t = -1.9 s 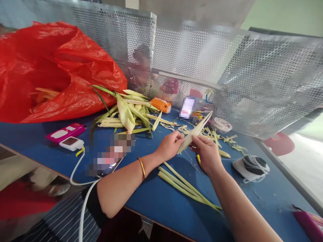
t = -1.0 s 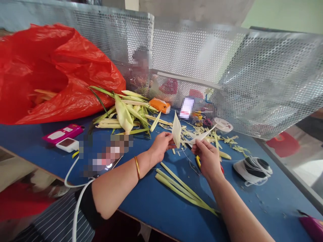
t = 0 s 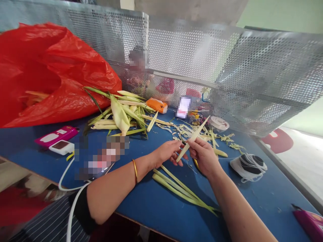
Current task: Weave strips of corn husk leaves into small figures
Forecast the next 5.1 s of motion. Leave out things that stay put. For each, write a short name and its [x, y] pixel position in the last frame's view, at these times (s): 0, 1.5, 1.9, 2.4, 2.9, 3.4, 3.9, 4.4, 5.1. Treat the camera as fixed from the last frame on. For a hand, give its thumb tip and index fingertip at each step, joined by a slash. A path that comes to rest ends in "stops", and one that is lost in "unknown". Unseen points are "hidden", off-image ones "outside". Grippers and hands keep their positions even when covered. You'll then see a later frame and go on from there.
pale tapered corn husk leaf: [192, 139] [211, 155] [164, 154] [162, 143] [158, 143] [159, 147] [160, 149] [170, 159] [241, 146]
scissors with yellow and red handles: [196, 160] [196, 160] [197, 155] [199, 151] [195, 153] [193, 154] [193, 152] [190, 152] [191, 155]
left hand: [187, 143]/[186, 152] [179, 135]/[182, 147] [172, 137]/[176, 137] [175, 132]/[175, 138] [171, 129]/[171, 134] [175, 135]/[177, 139] [176, 133]/[175, 139] [175, 129]/[172, 134] [177, 198]/[176, 175]
right hand: [187, 140]/[188, 144] [193, 140]/[189, 139] [201, 158]/[199, 154] [203, 160]/[196, 145] [188, 161]/[189, 148] [185, 158]/[183, 149] [188, 153]/[190, 147] [192, 151]/[192, 143] [216, 139]/[214, 148]

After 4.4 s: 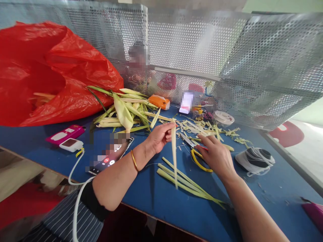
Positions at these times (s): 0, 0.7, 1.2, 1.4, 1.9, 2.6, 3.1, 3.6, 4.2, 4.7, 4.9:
pale tapered corn husk leaf: [174, 153] [248, 139] [254, 138] [275, 141] [202, 144] hidden hidden hidden hidden hidden hidden
bundle of green corn husk strips: [185, 183] [189, 186] [192, 175] [188, 140] [185, 143] [179, 139] [178, 139] [179, 138] [205, 141] [203, 143] [187, 151]
left hand: [178, 124]/[176, 129] [183, 190]/[181, 169] [181, 172]/[178, 170] [184, 146]/[182, 147] [187, 146]/[193, 150] [183, 133]/[184, 140] [184, 132]/[182, 141] [185, 133]/[183, 144] [199, 151]/[193, 160] [193, 147]/[185, 156] [192, 146]/[184, 163]
right hand: [197, 146]/[196, 139] [221, 133]/[218, 142] [224, 133]/[223, 141] [232, 133]/[225, 140] [194, 145]/[198, 153] [180, 156]/[189, 153] [178, 157]/[185, 157] [178, 157]/[186, 158] [196, 142]/[194, 144] [217, 135]/[218, 137] [208, 139]/[209, 142]

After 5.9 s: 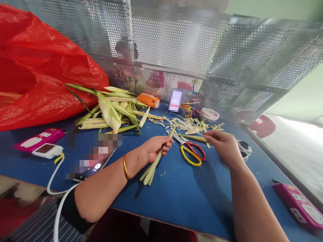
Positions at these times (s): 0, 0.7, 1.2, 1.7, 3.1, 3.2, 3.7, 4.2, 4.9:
bundle of green corn husk strips: [158, 159] [156, 155] [157, 156] [157, 163] [155, 153] [155, 153] [155, 153] [154, 151] [156, 150]
scissors with yellow and red handles: [187, 146] [187, 146] [187, 146] [187, 146] [196, 167] [205, 174] [218, 169] [215, 168] [211, 171]
black spool of white thread: [242, 149] [242, 149] [225, 147] [218, 144] [237, 154] stops
left hand: [172, 141]/[172, 143] [167, 135]/[168, 137] [170, 138]/[172, 143] [177, 150]/[176, 152] [166, 133]/[165, 136] [166, 133]/[165, 136] [166, 133]/[166, 135] [165, 131]/[164, 133] [170, 133]/[170, 137]
right hand: [201, 138]/[199, 137] [208, 137]/[206, 139] [189, 144]/[187, 147] [182, 152]/[178, 154] [195, 172]/[192, 158] [203, 182]/[200, 170] [219, 164]/[211, 167] [209, 171]/[210, 163] [170, 141]/[167, 140]

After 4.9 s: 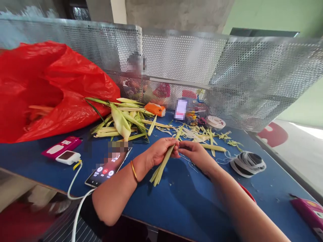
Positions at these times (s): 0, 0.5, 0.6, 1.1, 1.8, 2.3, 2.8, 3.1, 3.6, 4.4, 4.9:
bundle of green corn husk strips: [166, 158] [166, 161] [166, 161] [166, 160] [166, 163] [173, 165] [167, 156] [165, 157] [171, 158] [170, 152] [178, 158]
left hand: [179, 141]/[179, 145] [179, 142]/[180, 146] [179, 143]/[180, 147] [176, 139]/[178, 142] [182, 149]/[185, 153] [187, 165]/[190, 174] [180, 141]/[183, 145] [179, 142]/[180, 146] [186, 160]/[186, 165] [180, 140]/[180, 146] [187, 158]/[188, 164]
right hand: [179, 149]/[176, 148] [182, 147]/[183, 151] [184, 146]/[186, 150] [193, 141]/[193, 145] [190, 145]/[190, 148] [192, 149]/[194, 153] [186, 147]/[191, 154] [184, 152]/[183, 157] [189, 149]/[191, 156] [187, 145]/[186, 151] [192, 145]/[191, 151]

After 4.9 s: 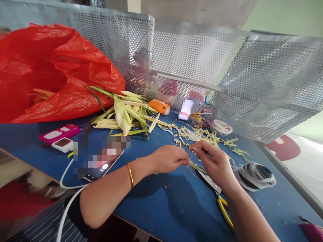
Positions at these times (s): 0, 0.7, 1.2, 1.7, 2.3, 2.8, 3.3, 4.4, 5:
bundle of green corn husk strips: [177, 159] [169, 155] [169, 158] [168, 156] [170, 154] [169, 158] [168, 159] [170, 163] [168, 165]
left hand: [186, 161]/[187, 167] [184, 141]/[184, 145] [182, 150]/[183, 156] [185, 139]/[184, 145] [182, 142]/[184, 146] [183, 145]/[185, 150] [184, 141]/[185, 145] [190, 148]/[189, 155] [185, 147]/[183, 153]
right hand: [194, 148]/[193, 154] [186, 151]/[184, 158] [189, 152]/[186, 160] [189, 149]/[189, 157] [209, 138]/[205, 139] [210, 141]/[208, 145] [183, 149]/[179, 148] [189, 152]/[192, 159] [185, 148]/[185, 157]

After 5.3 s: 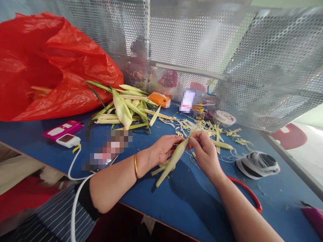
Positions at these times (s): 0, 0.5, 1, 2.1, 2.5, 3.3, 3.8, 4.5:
bundle of green corn husk strips: [174, 158] [177, 156] [175, 156] [172, 194] [172, 192] [171, 192] stops
left hand: [184, 138]/[185, 143] [189, 151]/[186, 140] [185, 144]/[184, 138] [173, 163]/[171, 167] [177, 158]/[180, 155] [176, 157]/[177, 158] [180, 153]/[178, 157] [180, 159]/[178, 163]
right hand: [190, 138]/[190, 142] [190, 137]/[190, 137] [185, 139]/[185, 143] [180, 159]/[182, 162] [177, 157]/[180, 161] [179, 159]/[176, 158] [179, 159]/[179, 153] [182, 152]/[180, 156]

